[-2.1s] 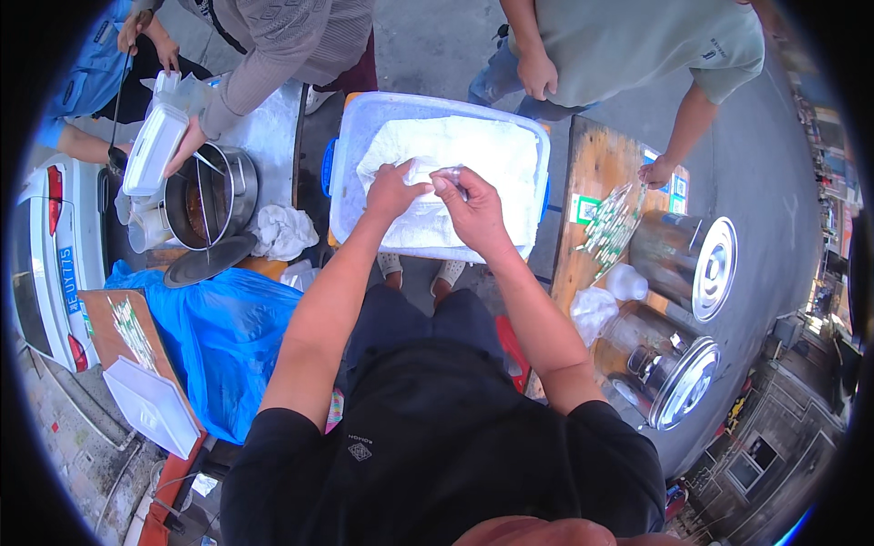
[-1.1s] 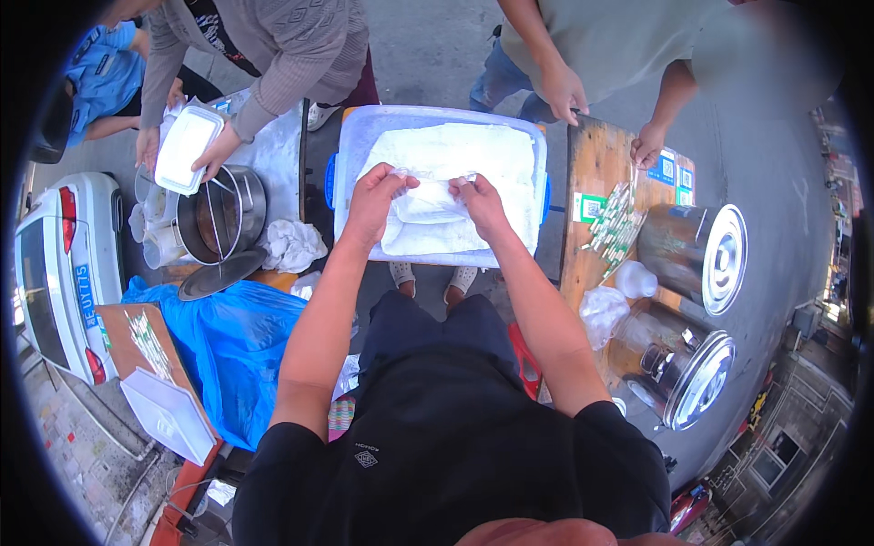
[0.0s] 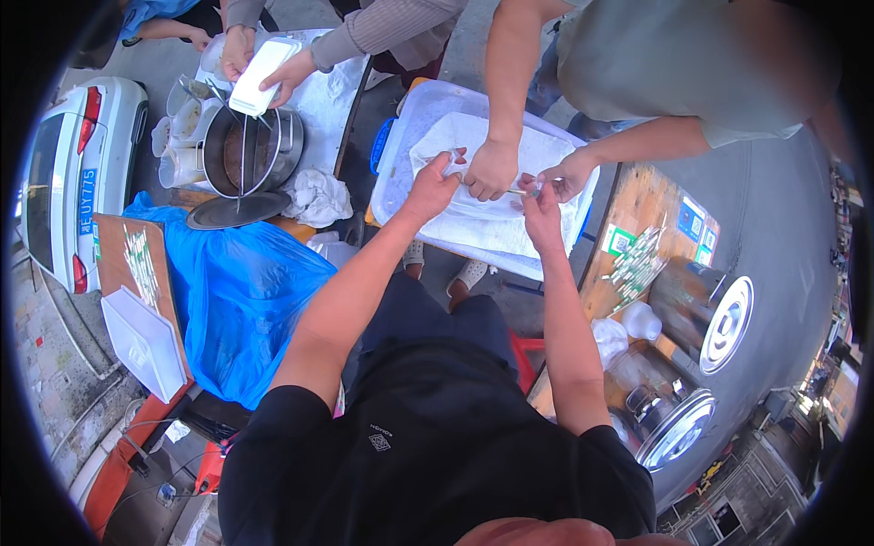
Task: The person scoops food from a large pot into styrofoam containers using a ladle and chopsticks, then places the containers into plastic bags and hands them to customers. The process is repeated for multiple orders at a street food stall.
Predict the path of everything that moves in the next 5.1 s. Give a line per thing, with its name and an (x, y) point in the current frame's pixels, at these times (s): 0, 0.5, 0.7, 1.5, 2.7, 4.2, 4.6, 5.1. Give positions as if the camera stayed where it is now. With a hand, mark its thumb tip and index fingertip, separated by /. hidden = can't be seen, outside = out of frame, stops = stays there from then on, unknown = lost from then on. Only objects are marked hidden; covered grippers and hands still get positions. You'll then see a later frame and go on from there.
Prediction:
clear plastic bag: (485, 198) (501, 206) (509, 200) (507, 155) (488, 184) (493, 185) (493, 183) (484, 178)
left hand: (457, 172)/(462, 161) (477, 191)/(477, 184) (477, 193)/(474, 187) (520, 198)/(512, 188) (491, 160)/(498, 165) (461, 141)/(461, 139) (499, 152)/(497, 148) (514, 163)/(513, 159)
right hand: (524, 191)/(525, 178) (531, 199)/(537, 185) (552, 194)/(555, 188) (491, 174)/(494, 152) (515, 184)/(505, 167) (537, 218)/(533, 220) (544, 185)/(534, 184) (506, 173)/(515, 159)

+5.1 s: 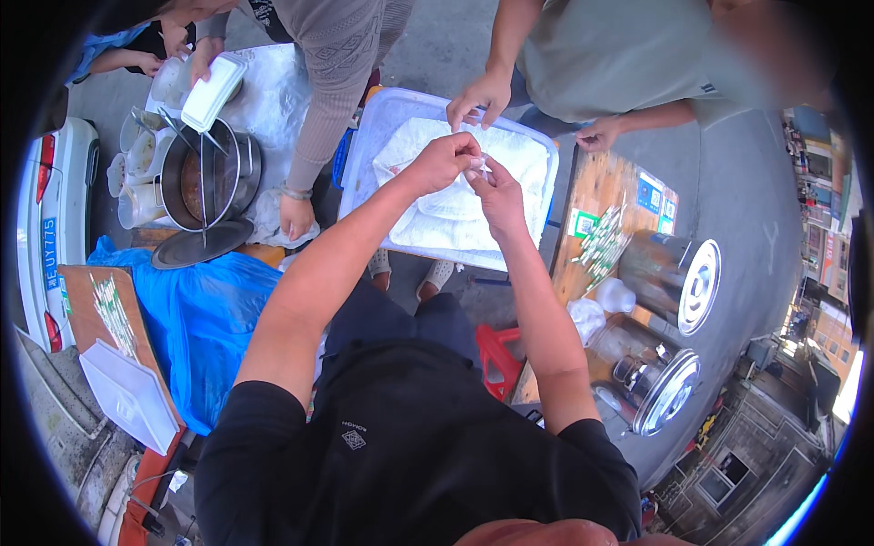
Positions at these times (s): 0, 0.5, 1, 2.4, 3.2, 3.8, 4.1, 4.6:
white styrofoam container: (451, 197) (451, 197) (495, 175) (600, 251) hidden hidden hidden hidden
clear plastic bag: (460, 184) (458, 183) (481, 193) (603, 250) hidden hidden hidden hidden
clear plastic bag: hidden hidden (312, 278) (319, 232) (431, 264) (430, 248) (430, 257) (423, 201)
left hand: (477, 163)/(475, 160) (449, 169)/(447, 166) (411, 314)/(410, 313) (284, 341)/(309, 320) (419, 281)/(400, 271) (369, 218)/(373, 219) (392, 226)/(388, 208) (340, 201)/(359, 193)
right hand: (470, 174)/(477, 159) (487, 179)/(496, 162) (538, 153)/(539, 140) (309, 259)/(303, 265) (451, 273)/(451, 269) (467, 267)/(486, 267) (434, 231)/(436, 219) (468, 167)/(454, 160)

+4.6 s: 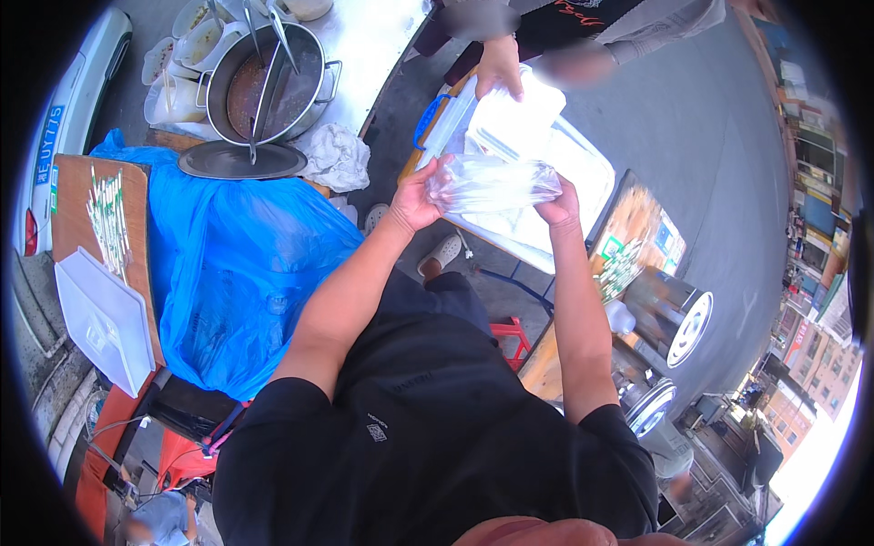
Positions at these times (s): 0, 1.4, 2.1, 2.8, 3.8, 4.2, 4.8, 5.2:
clear plastic bag: (492, 186) (503, 180) (558, 211) (565, 204) (558, 209) (556, 189) (555, 207) (559, 210)
wrapped disposable chopsticks: hidden hidden (622, 253) (544, 190) hidden hidden hidden hidden
left hand: (431, 159)/(451, 158) (486, 171)/(481, 160) (539, 199)/(542, 187) (532, 192)/(540, 180) (571, 208)/(574, 201) (588, 218)/(588, 213) (581, 176)/(581, 169) (592, 194)/(597, 187)
right hand: (550, 171)/(539, 160) (605, 224)/(610, 220) (621, 262)/(625, 261) (570, 197)/(585, 183) (570, 213)/(573, 193) (557, 190)/(555, 179) (560, 196)/(547, 200) (551, 199)/(547, 176)

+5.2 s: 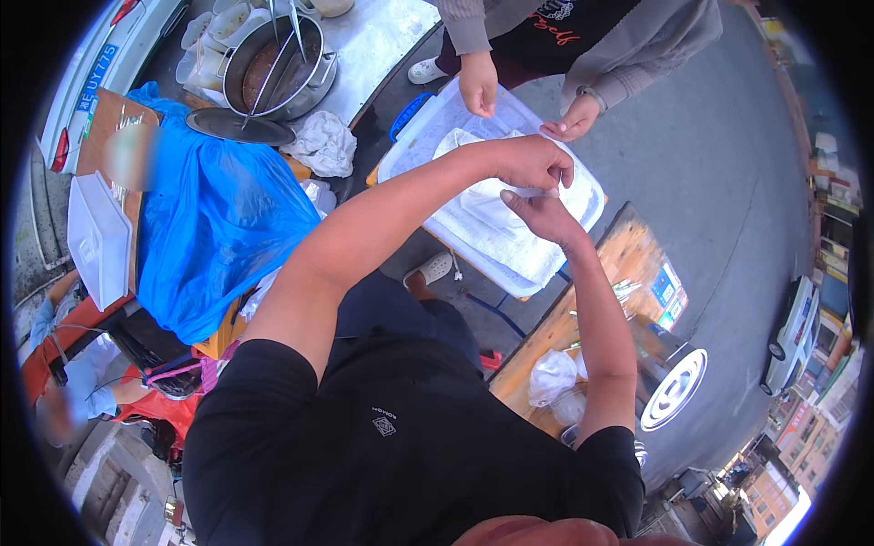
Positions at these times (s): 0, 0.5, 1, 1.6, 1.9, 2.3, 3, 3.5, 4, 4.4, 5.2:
clear plastic bag: (500, 201) (488, 200) (483, 209) (507, 215) (516, 220) (509, 210) (528, 193) (345, 317) stops
white styrofoam container: (490, 201) (490, 201) (490, 201) (490, 201) (490, 201) (490, 201) (525, 197) (345, 317) stops
small orange and white pack: hidden hidden hidden hidden hidden hidden hidden (271, 326) (259, 342) (243, 382) (228, 399)
left hand: (550, 193)/(559, 188) (530, 192)/(550, 177) (524, 189)/(538, 171) (533, 180)/(532, 191) (515, 188)/(517, 183) (492, 185)/(490, 182) (285, 330)/(286, 327) (272, 334)/(275, 338) (263, 356)/(257, 351) (229, 399)/(232, 382) (221, 415)/(218, 393)
right hand: (503, 196)/(511, 177) (530, 179)/(513, 202) (538, 171)/(527, 184) (534, 200)/(533, 197) (534, 206)/(537, 207) (540, 218)/(545, 220) (561, 167)/(565, 167) (313, 312)/(313, 305) (262, 370)/(259, 364) (252, 355)/(255, 351) (223, 407)/(214, 382)

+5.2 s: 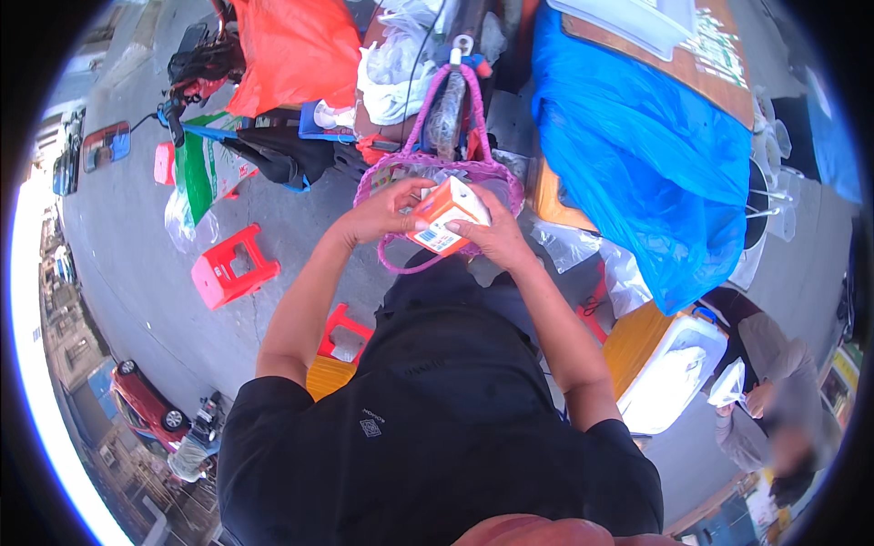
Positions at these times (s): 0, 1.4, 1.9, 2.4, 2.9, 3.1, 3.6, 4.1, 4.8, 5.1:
small orange and white pack: (447, 216) outside outside hidden hidden hidden hidden hidden hidden hidden
clear plastic bag: hidden (419, 205) (429, 223) (588, 254) (660, 316) (671, 335) (686, 368) (714, 351) (696, 354) (713, 370)
left hand: (427, 221)/(438, 188) (404, 210)/(401, 209) (465, 184)/(444, 191) (617, 228)/(591, 232) (688, 298)/(668, 297) (703, 318)/(686, 312) (705, 361)/(705, 343) (742, 323)/(740, 321) (718, 319)/(717, 321) (744, 338)/(739, 352)
right hand: (453, 227)/(467, 188) outside (479, 204)/(484, 196) (607, 288)/(615, 261) (673, 352)/(675, 336) (680, 362)/(685, 346) (696, 354)/(695, 351) (699, 354)/(697, 360) (692, 382)/(696, 372) (706, 410)/(709, 393)

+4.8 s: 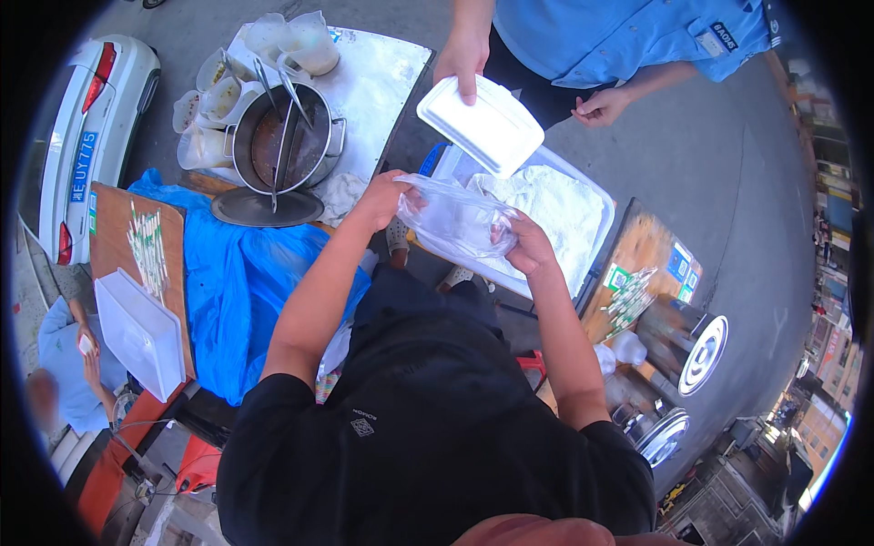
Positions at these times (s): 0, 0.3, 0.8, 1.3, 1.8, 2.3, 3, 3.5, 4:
clear plastic bag: (456, 218) (473, 200) (484, 225) (512, 239) (508, 224) (531, 222) (496, 219) (499, 234) (506, 224)
white styrofoam container: (479, 124) (479, 124) (493, 199) (518, 226) (510, 216) (513, 217) (506, 227) stops
wrapped disposable chopsticks: hidden hidden hidden hidden hidden hidden (641, 273) (521, 231) (511, 209)
left hand: (408, 183)/(414, 179) (423, 144)/(448, 149) (465, 170)/(476, 163) (498, 212)/(498, 196) (491, 212)/(486, 190) (495, 215)/(492, 188) (495, 216)/(486, 188) (506, 220)/(504, 191) (492, 207)/(497, 185)
right hand: (503, 216)/(494, 202) (551, 197)/(531, 178) (532, 217)/(527, 196) (545, 235)/(547, 217) (533, 226)/(537, 209) (574, 234)/(577, 219) (633, 279)/(633, 284) (555, 239)/(554, 232) (529, 226)/(523, 211)

